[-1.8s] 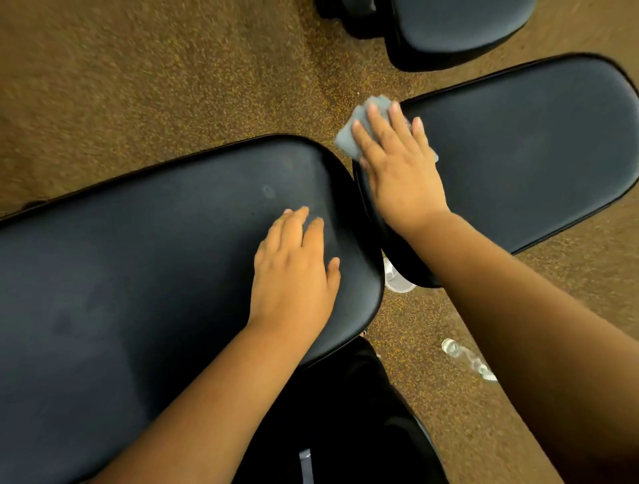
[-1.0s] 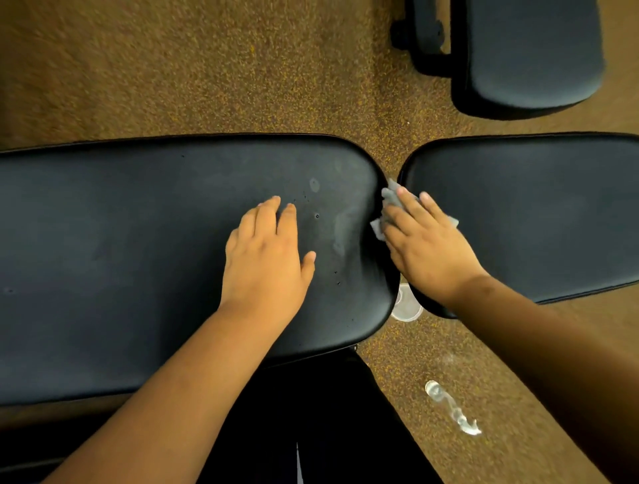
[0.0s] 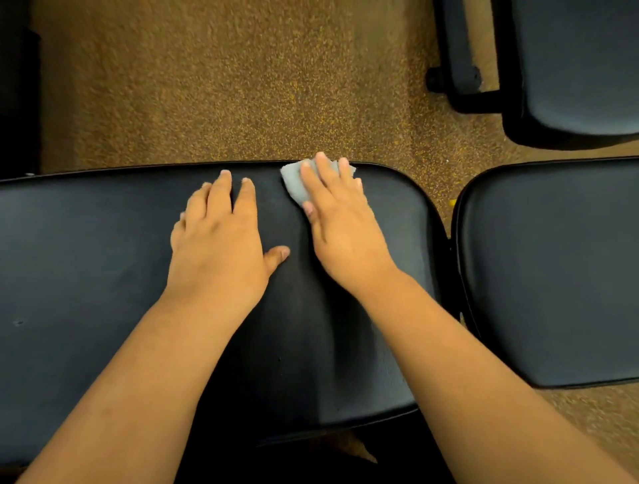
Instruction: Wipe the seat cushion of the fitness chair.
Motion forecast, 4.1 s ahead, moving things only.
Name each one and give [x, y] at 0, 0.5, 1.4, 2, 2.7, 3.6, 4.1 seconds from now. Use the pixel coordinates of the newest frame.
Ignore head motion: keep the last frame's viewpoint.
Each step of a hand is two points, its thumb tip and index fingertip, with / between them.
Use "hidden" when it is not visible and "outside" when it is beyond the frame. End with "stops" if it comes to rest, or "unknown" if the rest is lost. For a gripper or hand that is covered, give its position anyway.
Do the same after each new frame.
small gray towel: [312, 181] [313, 160] [330, 210] [376, 171] [336, 250] [351, 327] [334, 356]
left hand: [289, 241]/[243, 167] [292, 248]/[254, 176] [288, 254]/[251, 190] [287, 249]/[249, 185] [290, 246]/[246, 182] [284, 370]/[266, 317] [284, 369]/[270, 318]
right hand: [311, 202]/[307, 166] [321, 164]/[319, 153] [336, 234]/[336, 190] [367, 191]/[388, 175] [341, 271]/[338, 235] [346, 352]/[344, 307] [330, 381]/[331, 336]

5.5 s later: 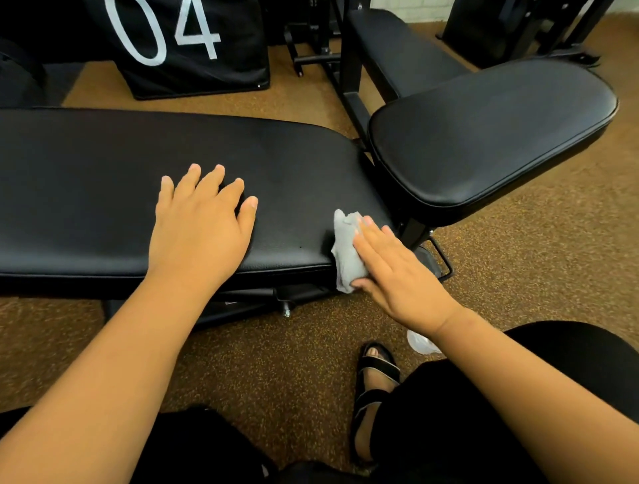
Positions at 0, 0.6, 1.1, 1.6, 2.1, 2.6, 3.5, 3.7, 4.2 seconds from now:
small gray towel: [349, 250] [349, 253] [263, 260] [307, 252] [334, 231] [313, 228] [330, 207] [337, 207] [325, 197]
left hand: [247, 198]/[233, 182] [248, 198]/[234, 184] [243, 197]/[231, 185] [247, 192]/[249, 185] [314, 223]/[317, 213] [268, 190]/[280, 180] [283, 131]/[286, 100] [278, 134]/[273, 124] [294, 121]/[313, 124]
right hand: [353, 273]/[356, 226] [362, 273]/[359, 232] [293, 284]/[264, 244] [317, 282]/[323, 228] [329, 254]/[329, 214] [386, 204]/[386, 190] [344, 133]/[341, 144] [352, 138]/[351, 153] [336, 155]/[354, 141]

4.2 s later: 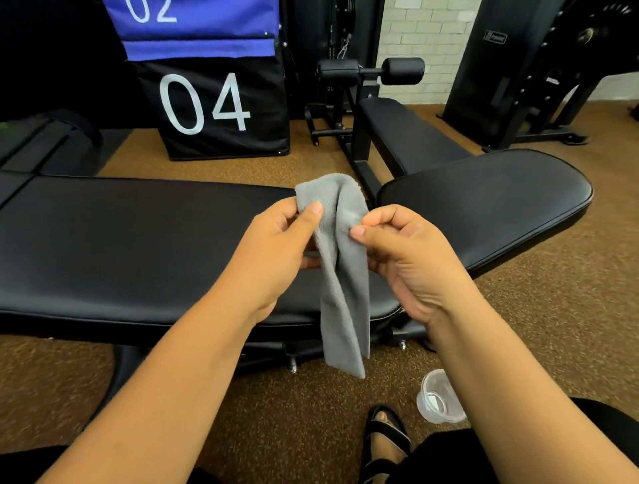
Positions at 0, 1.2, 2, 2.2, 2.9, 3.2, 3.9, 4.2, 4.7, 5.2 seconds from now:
small gray towel: [341, 264] [312, 271] [314, 271] [354, 260] [345, 279] [361, 263] [392, 290] [385, 305] [390, 301] [394, 300]
left hand: [318, 205]/[334, 207] [287, 246]/[287, 251] [246, 258]/[243, 251] [247, 264]/[246, 256] [252, 264]/[246, 257] [257, 266]/[249, 257] [257, 269]/[248, 263] [257, 268]/[248, 261] [255, 268]/[248, 263] [251, 266]/[246, 263]
right hand: [351, 232]/[366, 222] [357, 278]/[359, 255] [307, 279]/[305, 251] [353, 262]/[356, 245] [335, 284]/[339, 259] [357, 263]/[360, 246] [396, 287]/[414, 281] [391, 299]/[394, 300] [393, 289]/[396, 288] [392, 285]/[396, 288]

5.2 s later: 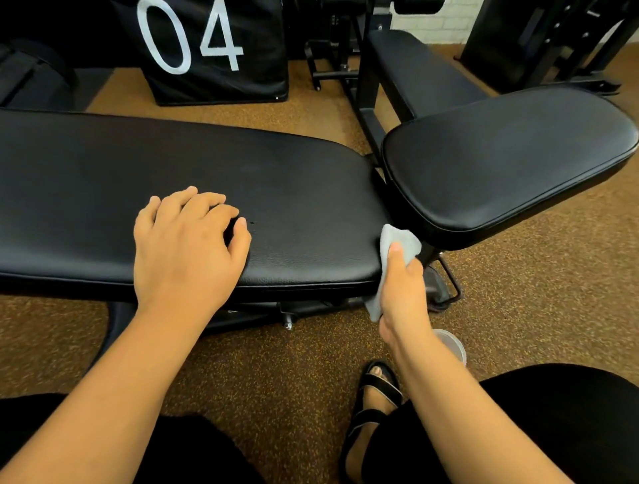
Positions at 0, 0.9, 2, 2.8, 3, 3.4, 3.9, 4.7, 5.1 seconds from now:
small gray towel: [395, 259] [408, 249] [399, 254] [328, 271] [368, 269] [324, 271] [347, 269] [319, 267] [357, 265]
right hand: [395, 243]/[398, 247] [410, 241]/[387, 244] [397, 250]/[406, 244] [290, 287]/[298, 247] [352, 290]/[353, 245] [294, 294]/[296, 246] [314, 292]/[323, 243] [292, 303]/[290, 247] [331, 294]/[334, 243]

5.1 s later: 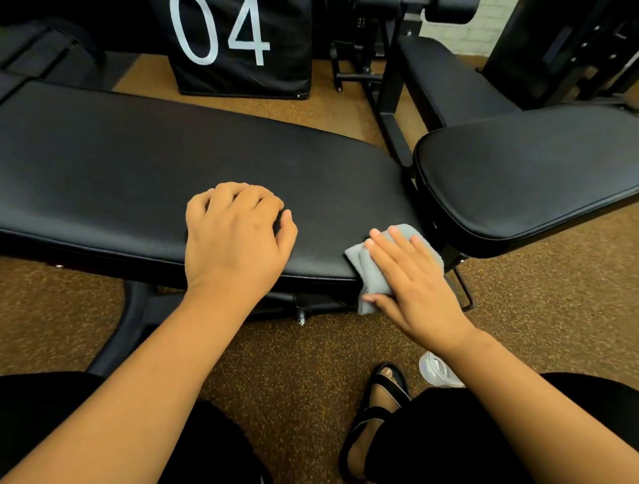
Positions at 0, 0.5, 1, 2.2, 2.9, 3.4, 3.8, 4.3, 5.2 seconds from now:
small gray towel: [391, 264] [366, 220] [341, 198] [319, 198] [317, 194] [328, 203] [314, 200] [323, 231] [290, 174]
left hand: [281, 210]/[274, 213] [283, 213]/[274, 211] [278, 209]/[273, 202] [350, 205]/[339, 174] [347, 201]/[339, 171] [360, 210]/[351, 179] [344, 205]/[335, 174] [356, 237]/[346, 198] [318, 176]/[310, 147]
right hand: [363, 291]/[369, 241] [341, 206]/[356, 179] [320, 193]/[325, 168] [391, 216]/[392, 198] [386, 217]/[389, 199] [388, 219]/[391, 200] [386, 218]/[390, 198] [387, 217]/[391, 199] [355, 208]/[355, 187]

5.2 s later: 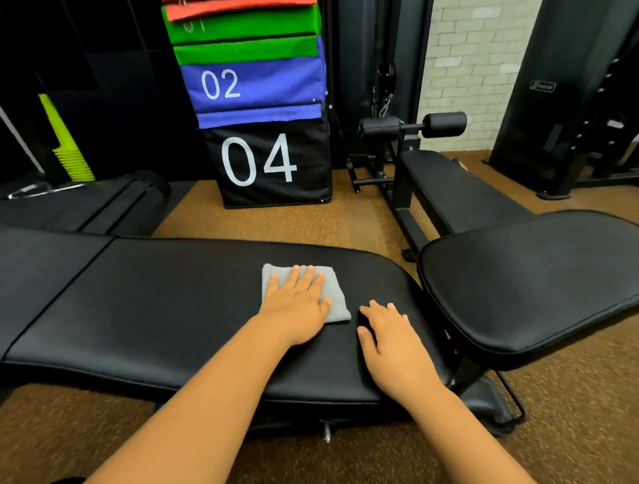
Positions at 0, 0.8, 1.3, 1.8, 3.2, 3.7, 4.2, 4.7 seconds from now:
small gray towel: [303, 293] [314, 320] [317, 269] [321, 253] [342, 250] [311, 244] [303, 282] [299, 297]
left hand: [326, 295]/[319, 268] [339, 324]/[333, 292] [336, 270]/[331, 248] [337, 249]/[331, 237] [350, 241]/[332, 250] [322, 239]/[306, 248] [326, 285]/[321, 261] [241, 290]/[260, 283]
right hand: [361, 324]/[361, 301] [362, 327]/[361, 306] [369, 263]/[376, 250] [372, 262]/[378, 251] [373, 261]/[378, 249] [373, 263]/[378, 251] [372, 263]/[378, 253] [270, 308]/[272, 279]

